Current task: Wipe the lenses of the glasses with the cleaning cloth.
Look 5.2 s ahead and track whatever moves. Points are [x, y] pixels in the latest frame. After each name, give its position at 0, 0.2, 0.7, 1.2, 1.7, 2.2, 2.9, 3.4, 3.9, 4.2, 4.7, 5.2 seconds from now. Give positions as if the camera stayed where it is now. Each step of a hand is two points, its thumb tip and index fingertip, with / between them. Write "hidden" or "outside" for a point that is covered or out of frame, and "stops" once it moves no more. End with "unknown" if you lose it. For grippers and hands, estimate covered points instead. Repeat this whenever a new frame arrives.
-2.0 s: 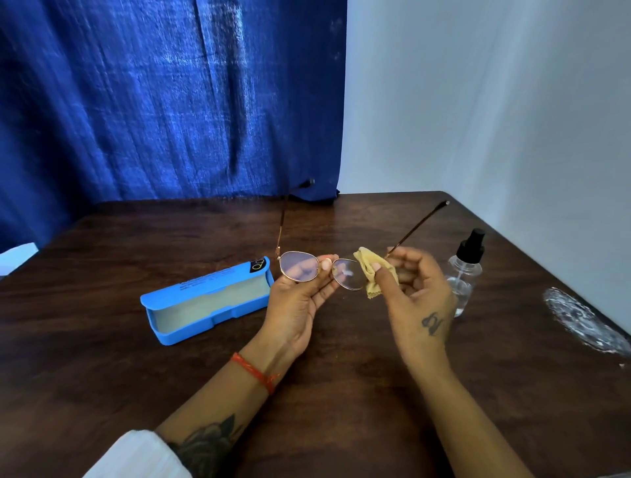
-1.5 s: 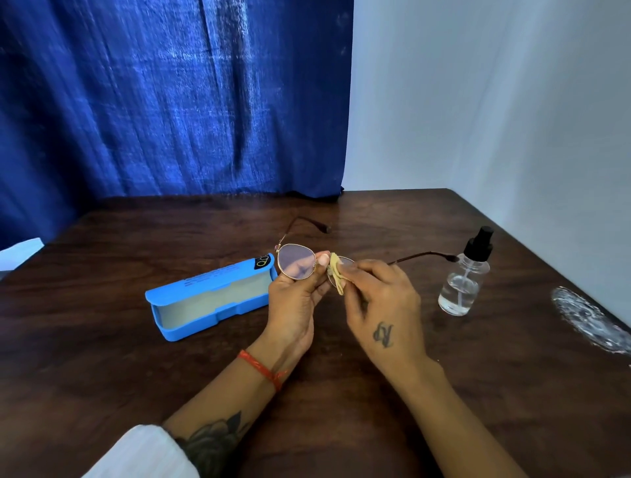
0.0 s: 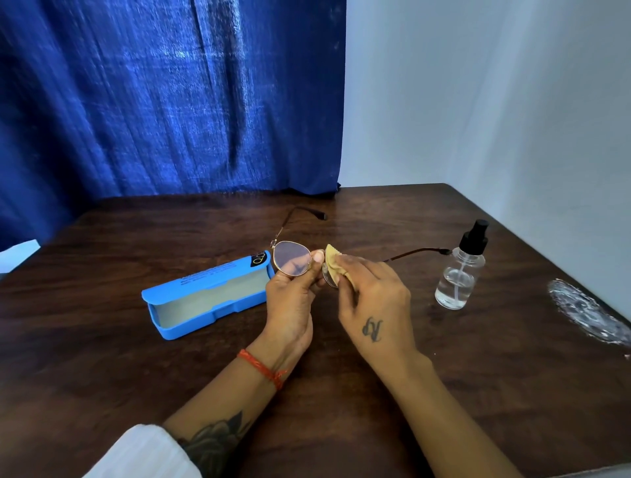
thin metal-framed eyeglasses: [317, 258] [314, 257] [314, 257] [319, 259] [316, 258] [311, 256] [329, 243] [328, 251] stops
yellow cleaning cloth: [334, 264] [335, 278] [334, 268] [335, 263] [337, 265] [328, 281] [371, 280] [341, 251] [356, 252] [345, 275] [343, 263] [343, 261]
left hand: [322, 256]/[328, 252] [318, 258]/[322, 252] [318, 256]/[322, 250] [322, 258]/[327, 254] [320, 258]/[325, 253] [315, 256]/[317, 251] [329, 247]/[333, 247] [332, 252]/[334, 256] [337, 254]/[339, 257] stops
right hand: [345, 277]/[338, 260] [343, 288]/[333, 275] [343, 284]/[335, 267] [342, 279]/[337, 261] [343, 279]/[337, 265] [336, 298]/[328, 280] [361, 266]/[360, 260] [357, 259]/[347, 250] [376, 269]/[363, 253] [365, 285]/[347, 277] [364, 281]/[345, 268] [366, 277]/[349, 262]

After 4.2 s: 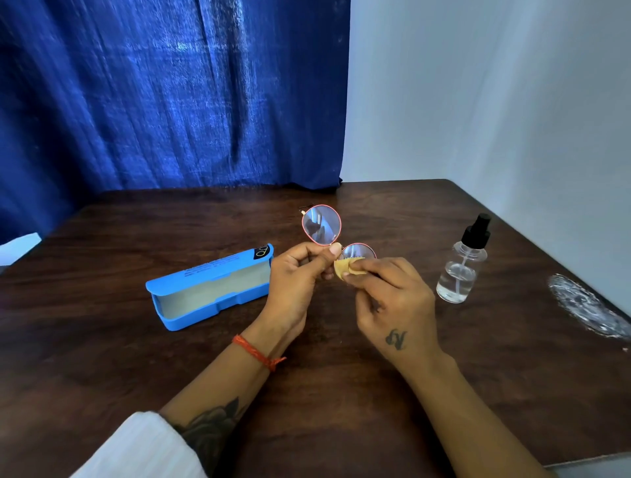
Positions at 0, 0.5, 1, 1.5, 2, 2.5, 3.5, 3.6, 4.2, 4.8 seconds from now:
yellow cleaning cloth: [348, 267] [346, 256] [346, 253] [361, 254] [364, 266] [363, 239] [324, 244] [334, 247] [333, 250] [350, 219]
left hand: [340, 247]/[343, 252] [339, 249]/[343, 252] [338, 248]/[340, 253] [339, 248]/[341, 251] [337, 247]/[341, 251] [343, 250]/[343, 259] [340, 265]/[348, 248] [346, 263]/[349, 254] [343, 263]/[348, 255] [345, 255]/[342, 259]
right hand: [368, 278]/[350, 269] [367, 274]/[348, 260] [369, 270]/[352, 254] [385, 266]/[367, 256] [387, 273]/[369, 265] [384, 253]/[370, 234] [353, 256]/[328, 239] [361, 257]/[338, 246] [362, 253]/[337, 243] [365, 215]/[341, 211]

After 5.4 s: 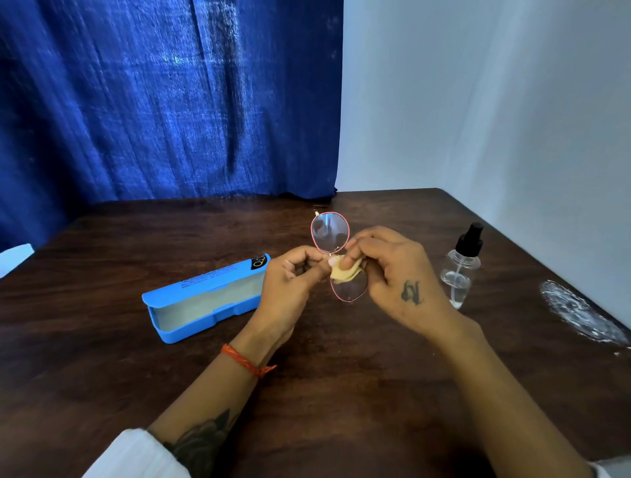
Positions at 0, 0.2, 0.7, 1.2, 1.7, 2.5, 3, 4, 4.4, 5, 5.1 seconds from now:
thin metal-framed eyeglasses: [337, 257] [334, 253] [323, 242] [325, 244] [317, 238] [309, 242] [319, 255] [320, 269] [314, 263] [317, 251] [319, 252]
yellow cleaning cloth: [345, 269] [357, 264] [353, 291] [350, 281] [368, 274] [389, 296] [422, 261] [371, 243] [396, 242] [384, 346] [376, 363]
left hand: [335, 262]/[338, 261] [335, 255]/[334, 258] [321, 247]/[326, 250] [324, 250]/[327, 251] [314, 243]/[318, 240] [307, 242]/[309, 239] [318, 262]/[319, 262] [318, 277]/[310, 275] [309, 271]/[306, 269] [309, 255]/[317, 255] [315, 255]/[318, 256]
right hand: [367, 262]/[344, 262] [373, 260]/[353, 257] [340, 309]/[347, 285] [340, 294]/[334, 279] [371, 282]/[370, 252] [403, 298]/[396, 287] [419, 269]/[417, 251] [370, 242]/[366, 233] [395, 229]/[411, 239] [396, 344]/[377, 340] [393, 359]/[369, 354]

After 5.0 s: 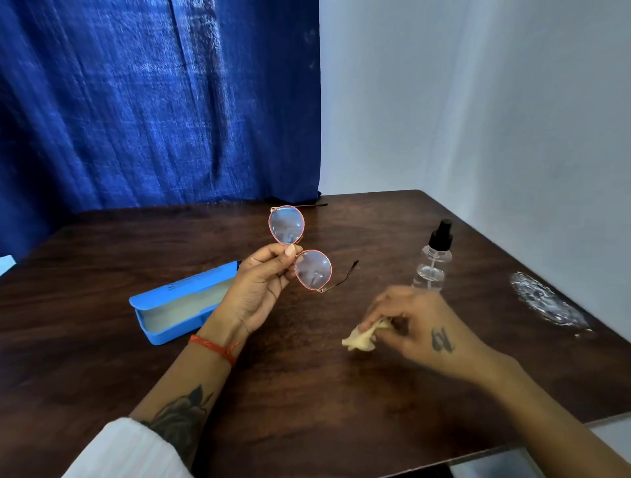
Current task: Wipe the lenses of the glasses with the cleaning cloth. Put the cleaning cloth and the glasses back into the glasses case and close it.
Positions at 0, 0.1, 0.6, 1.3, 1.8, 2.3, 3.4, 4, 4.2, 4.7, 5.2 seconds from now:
thin metal-framed eyeglasses: [298, 249] [299, 251] [302, 248] [322, 252] [329, 271] [336, 285] [333, 299] stops
yellow cleaning cloth: [363, 337] [356, 353] [355, 357] [355, 357] [355, 357] [355, 357] [355, 357] [354, 357] [345, 351] [324, 376] [321, 375]
left hand: [291, 253]/[297, 253] [296, 254]/[299, 254] [297, 254]/[301, 252] [268, 229]/[287, 229] [286, 247]/[298, 249] [300, 280]/[305, 282] [310, 313]/[312, 309] [351, 373]/[355, 333] [326, 342]/[334, 345] [313, 329]/[324, 354] [319, 349]/[330, 349]
right hand: [374, 334]/[356, 331] [372, 348]/[349, 345] [352, 276]/[346, 286] [362, 245]/[365, 234] [367, 267]/[356, 258] [376, 279]/[356, 268] [378, 320]/[367, 318] [365, 353]/[354, 340] [360, 340]/[359, 335] [325, 352]/[329, 359] [332, 345]/[313, 356]

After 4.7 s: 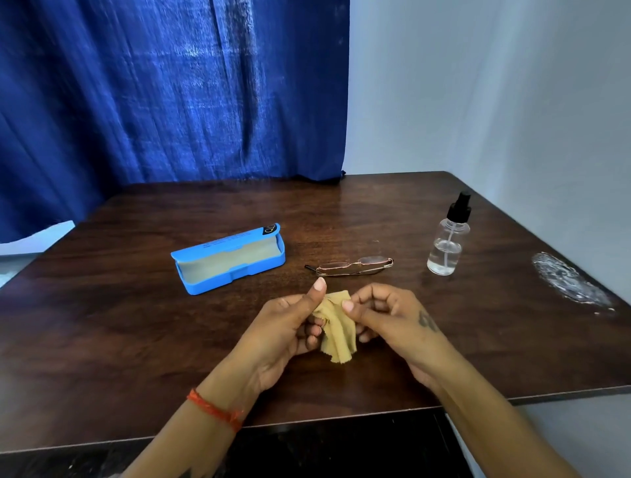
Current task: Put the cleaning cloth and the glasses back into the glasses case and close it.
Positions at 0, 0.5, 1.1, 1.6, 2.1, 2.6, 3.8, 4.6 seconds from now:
yellow cleaning cloth: [337, 325] [335, 323] [329, 327] [312, 334] [338, 329] [325, 301] [318, 323] [300, 306]
left hand: [329, 282]/[338, 307] [333, 299]/[344, 304] [296, 298]/[297, 305] [300, 325]/[294, 301] [286, 328]/[295, 310] [271, 290]/[269, 273] [267, 309]/[266, 305] [256, 306]/[253, 304]
right hand: [339, 304]/[342, 310] [345, 294]/[328, 306] [357, 299]/[357, 303] [327, 313]/[340, 305] [390, 276]/[372, 286] [369, 289]/[368, 270] [364, 315]/[367, 309] [344, 299]/[344, 298]

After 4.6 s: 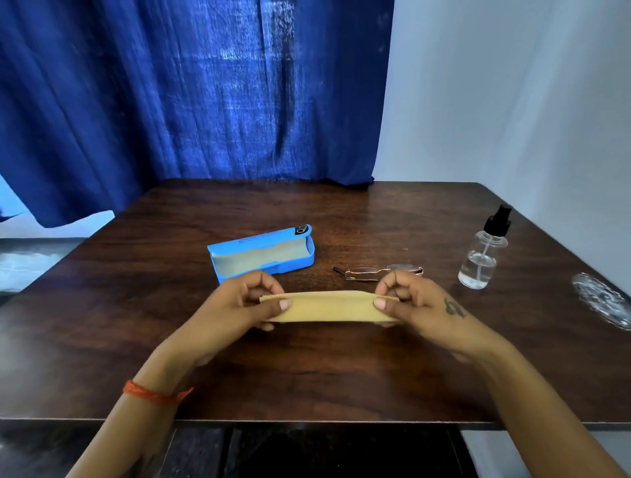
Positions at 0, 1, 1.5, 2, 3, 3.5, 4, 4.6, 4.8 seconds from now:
yellow cleaning cloth: [330, 306] [266, 259] [262, 259] [260, 255] [257, 259] [254, 260] [247, 262] [255, 261] [255, 261]
left hand: [288, 303]/[285, 300] [230, 265]/[218, 247] [230, 261]/[215, 246] [216, 260]/[224, 251] [221, 266]/[223, 250] [228, 265]/[222, 226] [227, 267]/[222, 227] [235, 265]/[220, 223] [237, 264]/[229, 226]
right hand: [374, 303]/[375, 302] [299, 228]/[304, 228] [288, 232]/[294, 234] [286, 233]/[294, 232] [276, 259]/[268, 255] [269, 254]/[276, 240] [253, 265]/[252, 247] [265, 266]/[263, 251] [263, 270]/[262, 252]

